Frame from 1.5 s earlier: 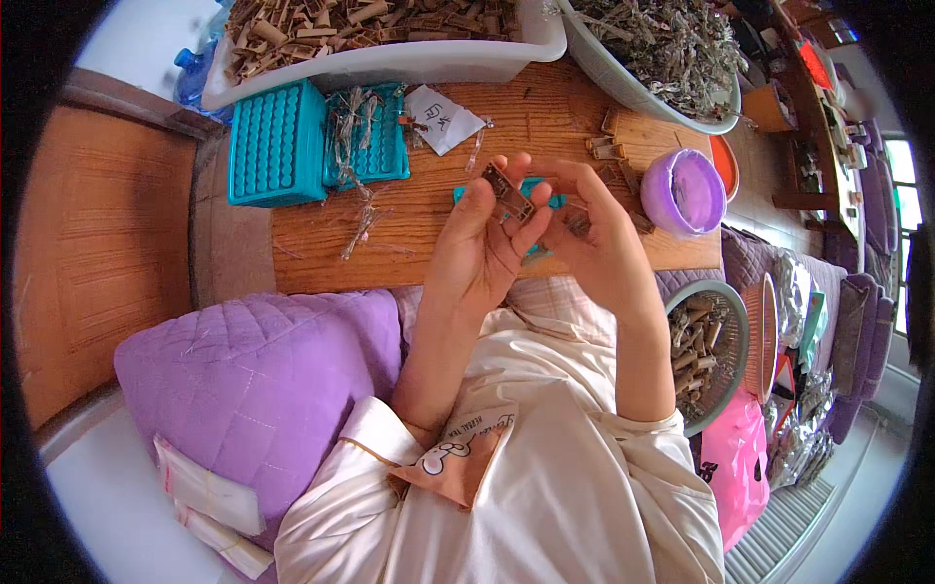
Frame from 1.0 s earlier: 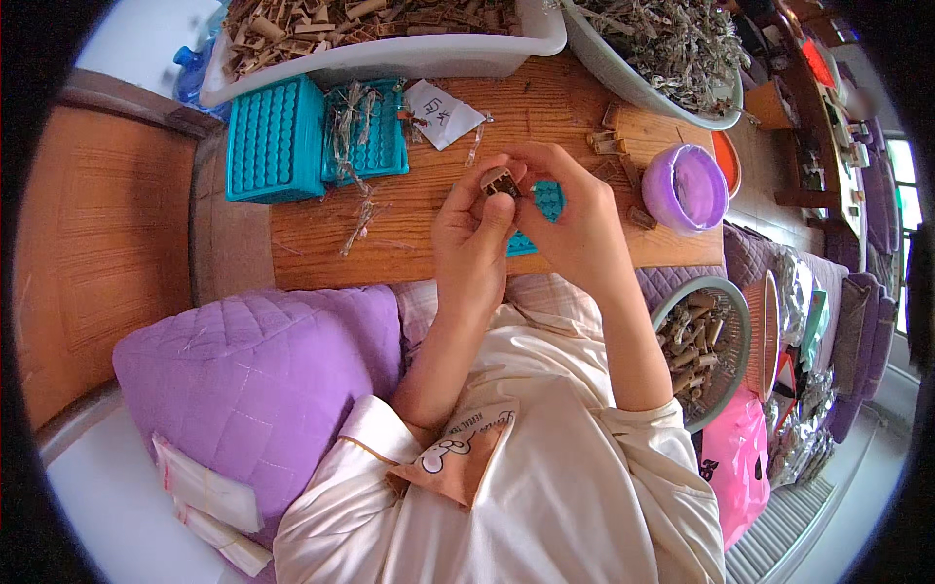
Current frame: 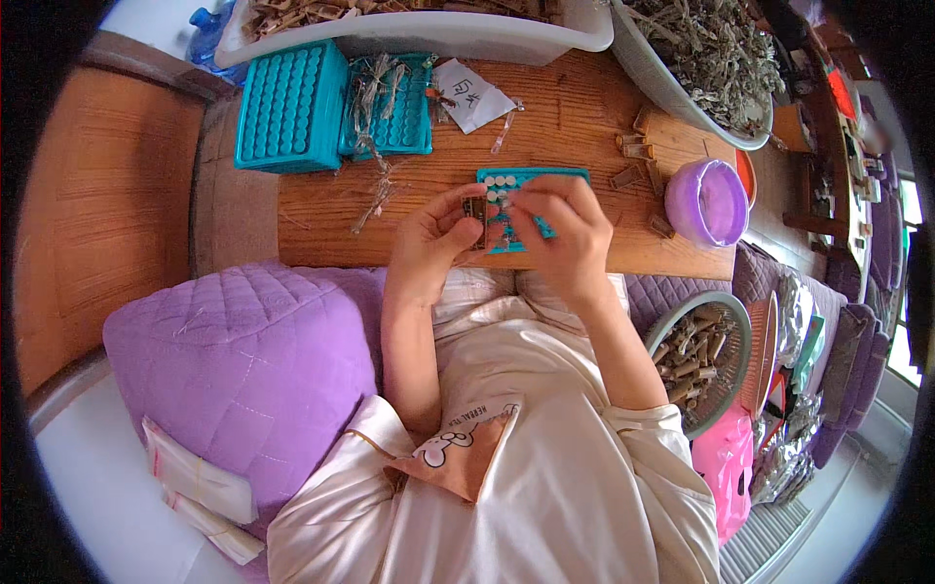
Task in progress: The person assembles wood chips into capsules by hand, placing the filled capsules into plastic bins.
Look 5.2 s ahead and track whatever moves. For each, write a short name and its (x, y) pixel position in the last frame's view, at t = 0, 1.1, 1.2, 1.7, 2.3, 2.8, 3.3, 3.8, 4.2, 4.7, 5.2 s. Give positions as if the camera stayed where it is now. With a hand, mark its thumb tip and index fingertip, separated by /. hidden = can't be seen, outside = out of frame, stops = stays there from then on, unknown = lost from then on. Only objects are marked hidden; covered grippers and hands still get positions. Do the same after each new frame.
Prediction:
brown capsule shell with LED: (473, 220) (476, 228) (474, 228) (481, 232) (533, 269) (549, 262) (531, 240) (531, 236) (534, 249) (522, 236) (537, 244)
brown capsule cover half: (660, 228) (660, 228) (660, 228) (660, 228) (660, 228) (658, 226) (631, 236) (550, 238) (544, 250) (530, 236) (545, 245)
left hand: (482, 217)/(484, 189) (482, 226)/(490, 203) (476, 221)/(487, 204) (486, 228)/(495, 210) (540, 287)/(548, 258) (552, 270)/(564, 242) (519, 231)/(531, 199) (535, 254)/(536, 207) (554, 268)/(550, 222) (521, 244)/(540, 208) (511, 248)/(557, 223)
right hand: (522, 206)/(524, 195) (511, 234)/(503, 215) (526, 220)/(525, 195) (539, 218)/(547, 199) (556, 275)/(559, 247) (654, 244)/(659, 225) (625, 255)/(634, 217) (554, 262)/(565, 228) (535, 267)/(544, 237) (612, 255)/(611, 223) (709, 192)/(706, 184)

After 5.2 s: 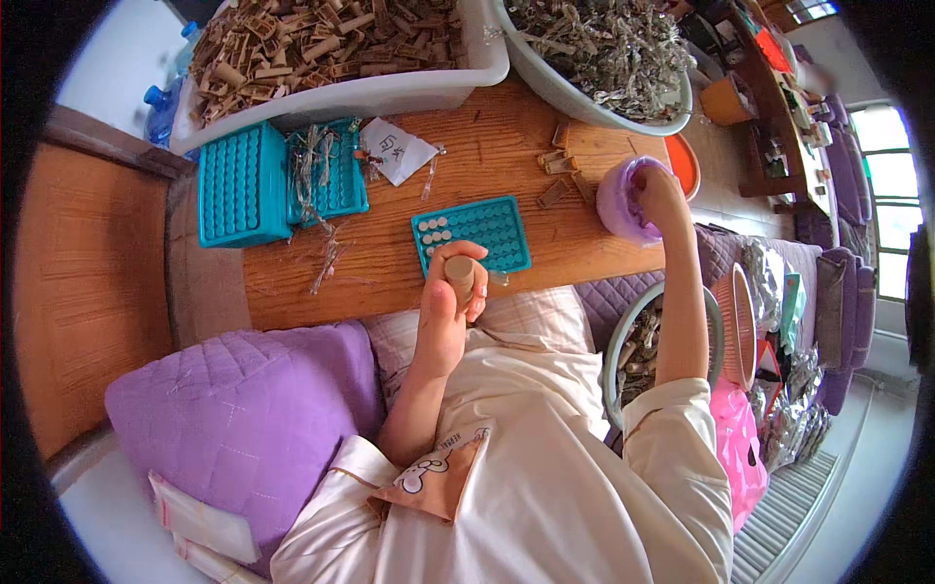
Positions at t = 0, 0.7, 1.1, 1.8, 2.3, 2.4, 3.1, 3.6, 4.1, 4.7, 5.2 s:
brown capsule shell with LED: (459, 276) (484, 273) (498, 268) (505, 274) (519, 281) (520, 279) (527, 283) (533, 290) stops
brown capsule cover half: (465, 276) (492, 276) (506, 267) (511, 275) (523, 283) (524, 281) (532, 285) (538, 291) stops
left hand: (431, 285)/(478, 253) (472, 277)/(499, 247) (485, 271)/(498, 241) (487, 267)/(510, 242) (499, 272)/(529, 257) (501, 271)/(527, 252) (514, 274)/(532, 259) (524, 280)/(538, 267) (528, 275)/(539, 261) (526, 271)/(540, 256) (530, 279)/(539, 261)
right hand: (640, 184)/(637, 177) (676, 175)/(668, 180) (672, 181)/(664, 181) (667, 185)/(664, 177) (552, 257)/(560, 256) (554, 257)/(560, 255) (544, 269)/(552, 263) (550, 272)/(554, 264) (550, 269)/(552, 266) (553, 267)/(558, 261) (553, 281)/(555, 266)

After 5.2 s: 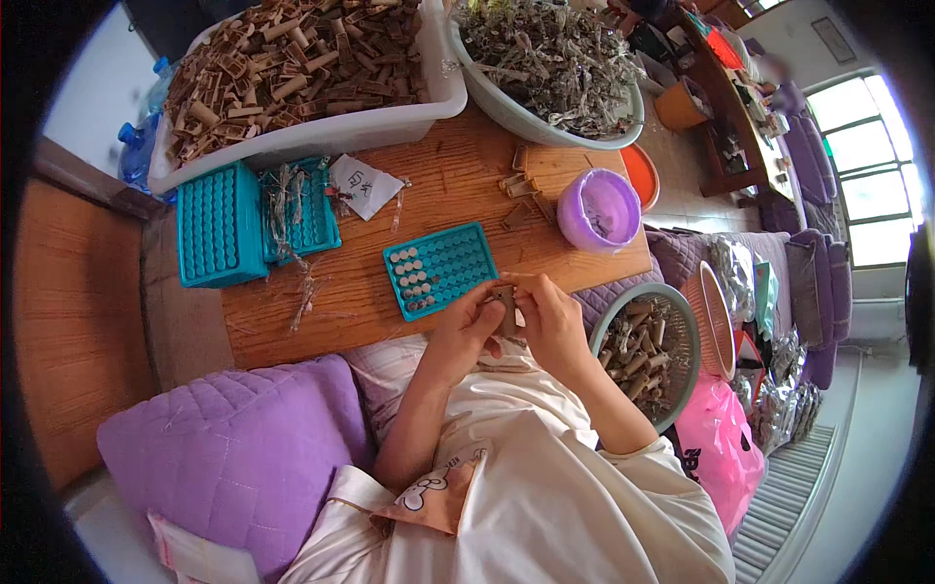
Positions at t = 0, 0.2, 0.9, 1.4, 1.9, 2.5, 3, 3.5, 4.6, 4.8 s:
brown capsule shell with LED: (505, 310) (522, 323) hidden hidden hidden hidden hidden hidden hidden hidden
brown capsule cover half: (508, 310) (524, 325) hidden hidden hidden hidden hidden hidden hidden hidden
brown capsule shell half: hidden hidden hidden hidden (436, 216) (417, 230) (462, 293) (454, 277) (461, 296) (460, 280)
LED wire light module: hidden hidden hidden hidden (590, 32) (613, 39) (511, 261) (520, 268) (475, 299) (474, 292)
left hand: (500, 299)/(507, 282) (514, 306)/(524, 287) (326, 82)/(334, 68) (341, 62)/(338, 63) (425, 213)/(434, 207) (435, 239)/(432, 213) (513, 276)/(499, 244) (482, 284)/(481, 238) (485, 326)/(464, 266) (460, 291)/(459, 250)
right hand: (523, 299)/(523, 284) (543, 313)/(531, 288) unknown

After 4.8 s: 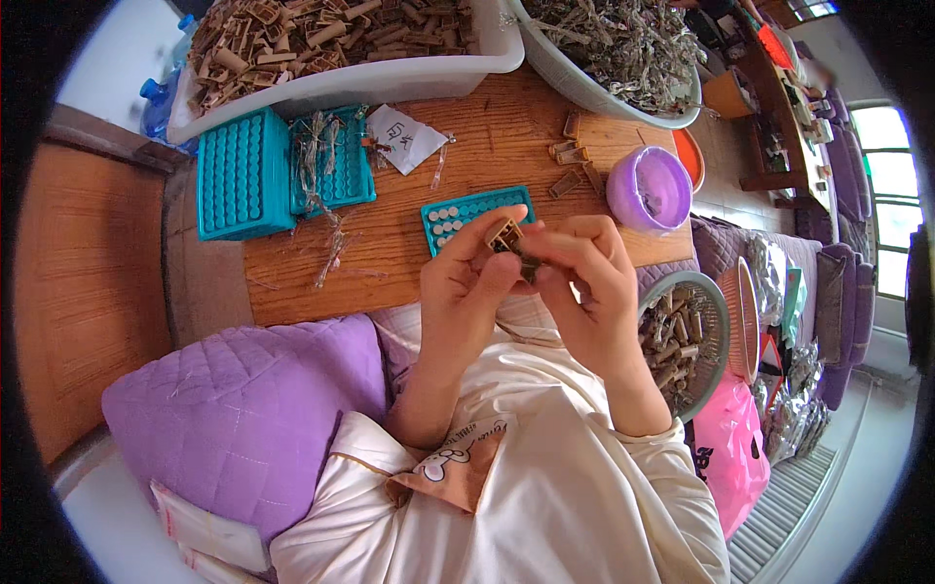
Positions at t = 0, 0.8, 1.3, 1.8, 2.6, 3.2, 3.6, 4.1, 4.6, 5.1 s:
brown capsule shell half: (513, 248) (460, 239) (461, 241) (410, 276) (425, 281) (431, 277) (421, 278) (427, 277) (457, 280) (505, 301)
LED wire light module: (526, 263) (467, 245) (467, 245) (413, 283) hidden hidden hidden hidden hidden hidden
left hand: (512, 260)/(513, 215) (438, 240)/(445, 196) (469, 253)/(457, 220) (402, 272)/(402, 242) (422, 276)/(428, 254) (433, 275)/(439, 254) (423, 274)/(431, 253) (425, 273)/(432, 253) (459, 287)/(458, 260) (510, 315)/(509, 282)
right hand: (540, 275)/(531, 255) (502, 269)/(498, 220) (466, 250)/(461, 214) (483, 240)/(485, 225) (466, 218)/(460, 204) (452, 261)/(451, 250) (464, 244)/(457, 228) (475, 229)/(474, 218) (475, 279)/(478, 269) (522, 301)/(514, 276)

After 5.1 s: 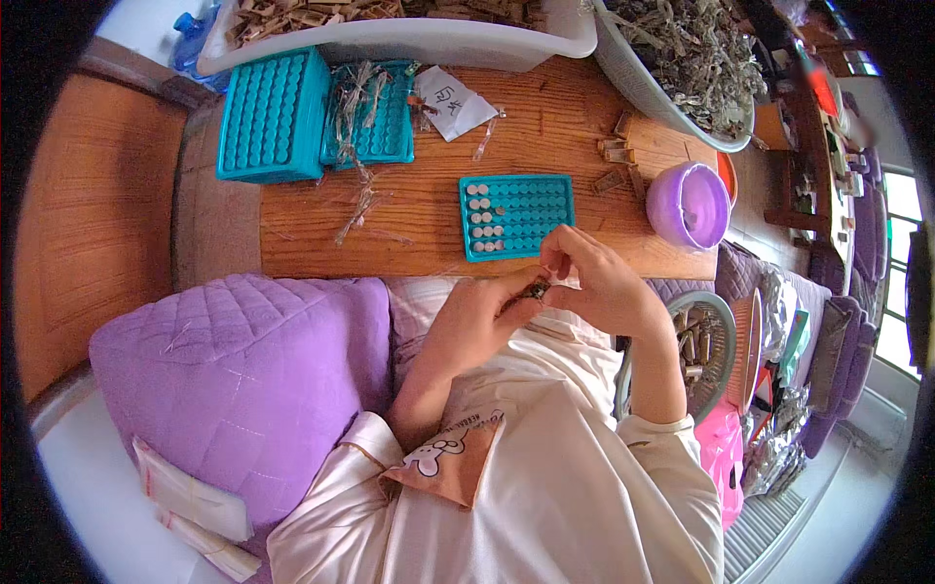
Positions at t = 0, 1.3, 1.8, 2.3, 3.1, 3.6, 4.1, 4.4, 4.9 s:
brown capsule shell half: (532, 291) (532, 254) (526, 254) (525, 266) (494, 248) (521, 251) (525, 250) (530, 249) (544, 263)
brown capsule cover half: (608, 181) (557, 254) (541, 259) (537, 268) (505, 248) (528, 248) (531, 250) (536, 248) (549, 264)
left hand: (535, 305)/(538, 271) (519, 257)/(528, 221) (533, 270)/(529, 229) (540, 289)/(529, 237) (476, 265)/(504, 230) (505, 254)/(522, 221) (497, 239)/(527, 219) (499, 235)/(533, 224) (520, 247)/(551, 241)
right hand: (549, 293)/(546, 266) (566, 271)/(564, 248) (546, 279)/(553, 256) (539, 284)/(550, 264) (664, 218)/(664, 202) (695, 194)/(691, 179) (726, 194)/(720, 196) (716, 201)/(712, 197) (578, 244)/(572, 223)

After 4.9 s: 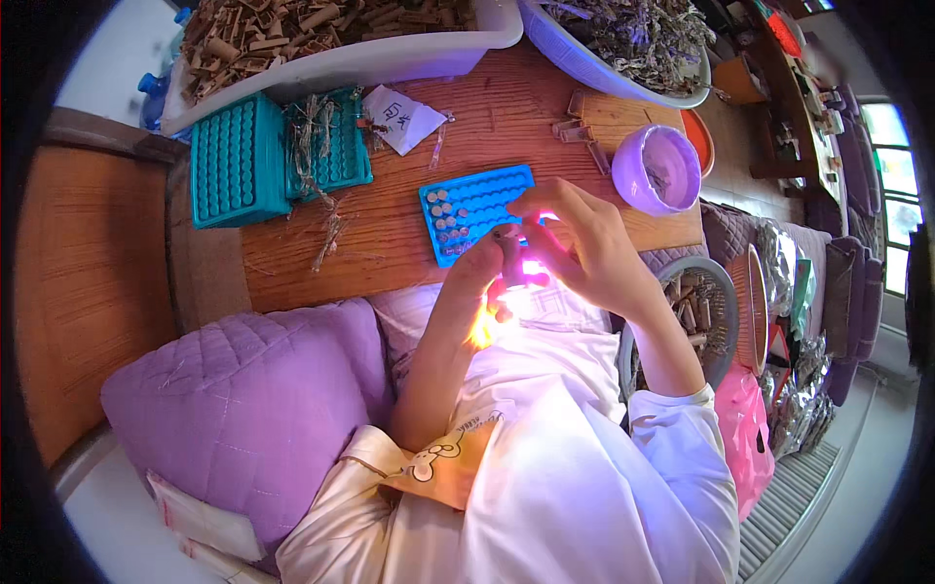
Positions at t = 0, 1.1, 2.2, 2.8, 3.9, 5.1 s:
brown capsule shell half: (508, 255) (515, 261) (507, 255) (676, 258) hidden hidden
brown capsule cover half: (511, 255) (518, 261) (510, 255) (678, 258) hidden hidden
brown capsule shell half: hidden hidden hidden hidden (429, 7) (488, 223)
left hand: (478, 244)/(514, 233) (493, 245)/(531, 244) (501, 280)/(503, 231) (494, 254)/(499, 235) (430, 4)/(432, 4) (465, 186)/(482, 197)
right hand: (534, 230)/(522, 210) (541, 243)/(539, 231) (583, 223)/(582, 218) (703, 259)/(684, 239) outside outside

